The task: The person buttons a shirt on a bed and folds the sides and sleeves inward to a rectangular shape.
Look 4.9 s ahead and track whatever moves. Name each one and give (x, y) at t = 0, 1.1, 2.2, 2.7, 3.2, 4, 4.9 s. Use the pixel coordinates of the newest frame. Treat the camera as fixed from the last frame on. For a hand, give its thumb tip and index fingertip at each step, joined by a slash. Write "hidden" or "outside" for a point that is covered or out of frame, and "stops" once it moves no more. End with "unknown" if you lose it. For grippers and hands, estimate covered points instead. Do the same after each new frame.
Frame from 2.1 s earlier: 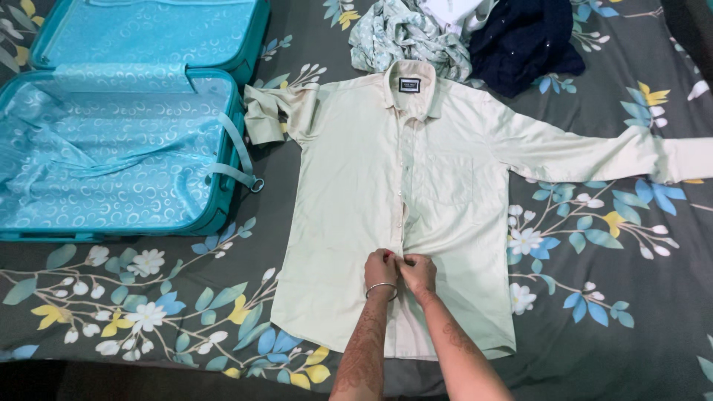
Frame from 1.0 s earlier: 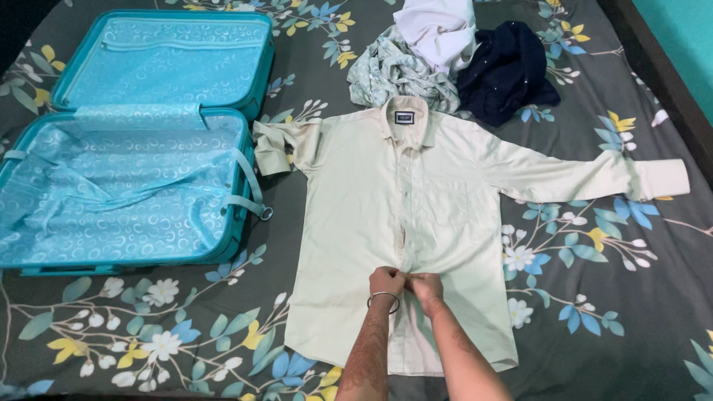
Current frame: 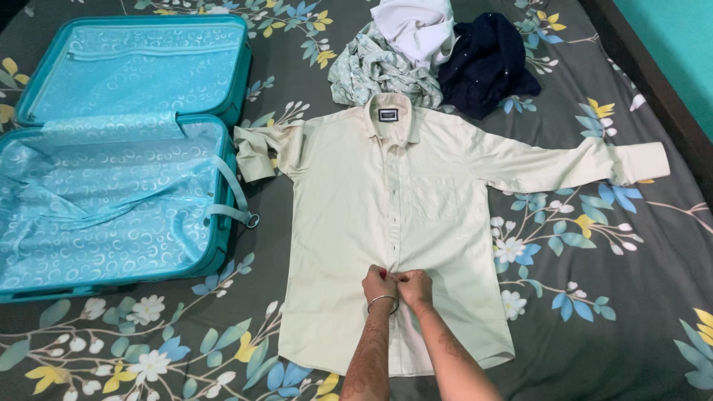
left hand: (389, 274)/(384, 274) (390, 267)/(390, 264) (390, 244)/(388, 243) (391, 242)/(390, 241) (391, 240)/(389, 239) stops
right hand: (393, 278)/(396, 278) (393, 262)/(404, 268) (396, 248)/(401, 251) (397, 242)/(397, 243) (395, 239)/(393, 245) (399, 243)/(397, 243) (399, 243)/(396, 245)

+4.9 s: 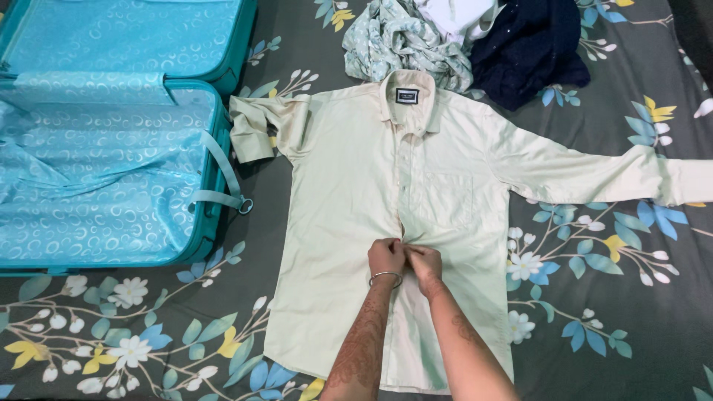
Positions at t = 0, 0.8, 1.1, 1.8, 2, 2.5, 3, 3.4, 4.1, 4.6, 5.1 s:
left hand: (400, 240)/(397, 240) (395, 247)/(392, 237) (393, 250)/(392, 239) (404, 243)/(404, 241) (397, 232)/(399, 232) (393, 221)/(391, 217) (398, 219)/(395, 218) (399, 212)/(396, 213) (394, 211)/(394, 210) stops
right hand: (406, 248)/(403, 248) (402, 249)/(403, 250) (403, 251)/(404, 250) (417, 232)/(416, 230) (401, 224)/(409, 221) (403, 222)/(407, 222) (404, 224)/(409, 228) (403, 212)/(405, 217) (402, 216)/(401, 219) stops

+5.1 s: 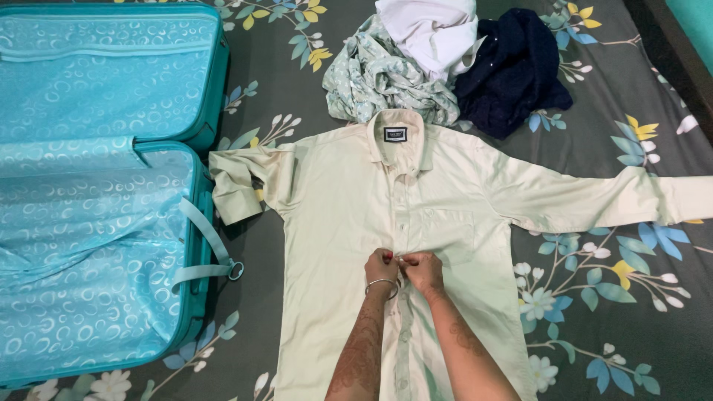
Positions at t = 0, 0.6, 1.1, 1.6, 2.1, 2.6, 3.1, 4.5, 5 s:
left hand: (396, 257)/(391, 256) (396, 259)/(392, 255) (392, 237)/(395, 230) (392, 226)/(390, 222) (392, 222)/(392, 219) (391, 222)/(390, 221) (392, 220)/(391, 217) (388, 218)/(384, 211) (386, 199)/(386, 195)
right hand: (401, 262)/(403, 260) (403, 259)/(402, 259) (397, 230)/(406, 224) (401, 223)/(406, 227) (399, 223)/(405, 218) (397, 225)/(402, 221) (401, 223)/(400, 224) (400, 214)/(403, 212) (394, 200)/(402, 190)

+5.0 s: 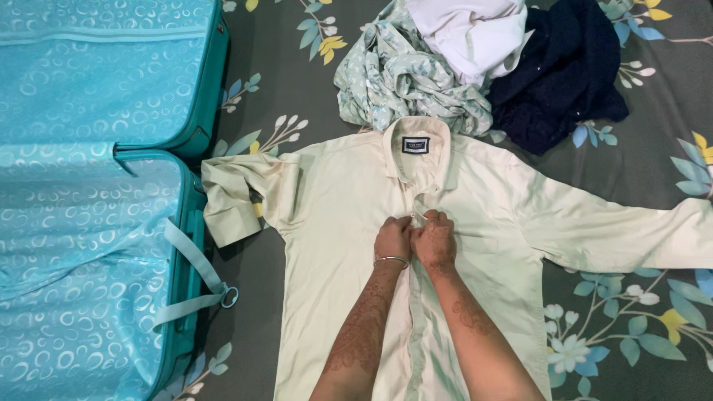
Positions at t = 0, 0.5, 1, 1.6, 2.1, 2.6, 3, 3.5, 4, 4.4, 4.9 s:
left hand: (409, 225)/(410, 219) (413, 218)/(408, 210) (415, 210)/(411, 209) (416, 208)/(415, 203) (414, 205)/(411, 205) (410, 210)/(408, 203) (408, 197)/(402, 193) (404, 178)/(402, 180) (413, 171)/(411, 171) stops
right hand: (419, 226)/(428, 215) (428, 218)/(433, 222) (419, 213)/(416, 215) (426, 214)/(421, 210) (418, 214)/(417, 213) (420, 212)/(420, 212) (440, 193)/(434, 202) (440, 184)/(440, 188) (423, 185)/(424, 193) (420, 179)/(418, 178) (425, 185)/(421, 178)

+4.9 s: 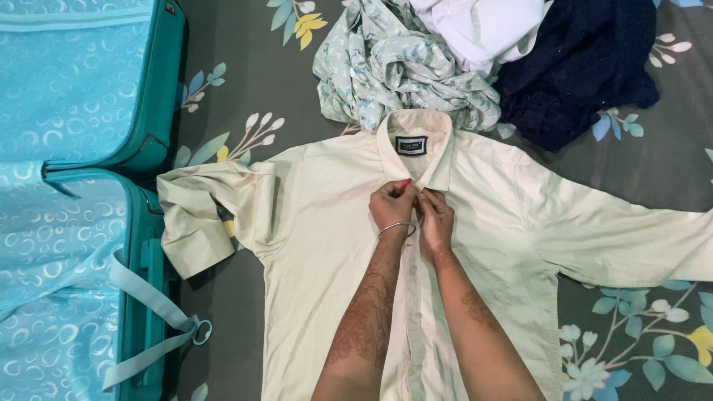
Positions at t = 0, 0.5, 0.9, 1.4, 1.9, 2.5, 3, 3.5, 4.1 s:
right hand: (421, 197)/(417, 188) (425, 202)/(419, 187) (421, 196)/(417, 188) (437, 194)/(430, 180) (429, 193)/(418, 182) (425, 192)/(420, 179) (418, 185)/(419, 174) stops

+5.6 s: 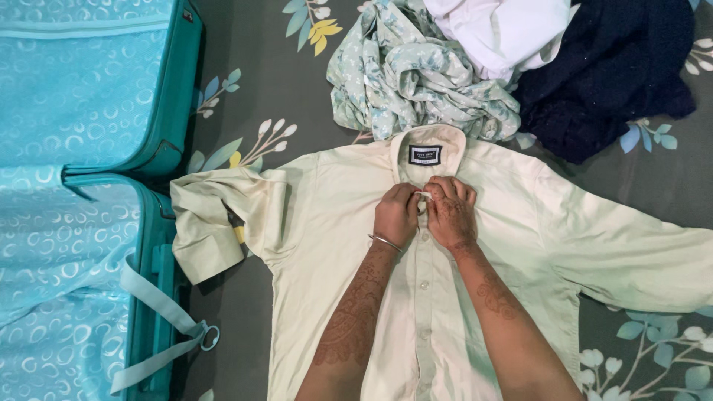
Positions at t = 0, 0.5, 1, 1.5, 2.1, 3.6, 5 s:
cream long-sleeved button-up shirt: (424, 343) (421, 343) (422, 340) (424, 339) (418, 338) (414, 331) (420, 351)
left hand: (417, 196)/(417, 192) (413, 200)/(411, 184) (411, 197)/(412, 171) (403, 178)/(406, 171) (417, 187)/(420, 174) (459, 156)/(453, 140) (474, 284)/(447, 250)
right hand: (428, 203)/(425, 190) (425, 202)/(424, 189) (421, 196)/(422, 194) (424, 201)/(433, 191) (416, 224)/(420, 195) (509, 163)/(514, 152) (490, 271)/(507, 242)

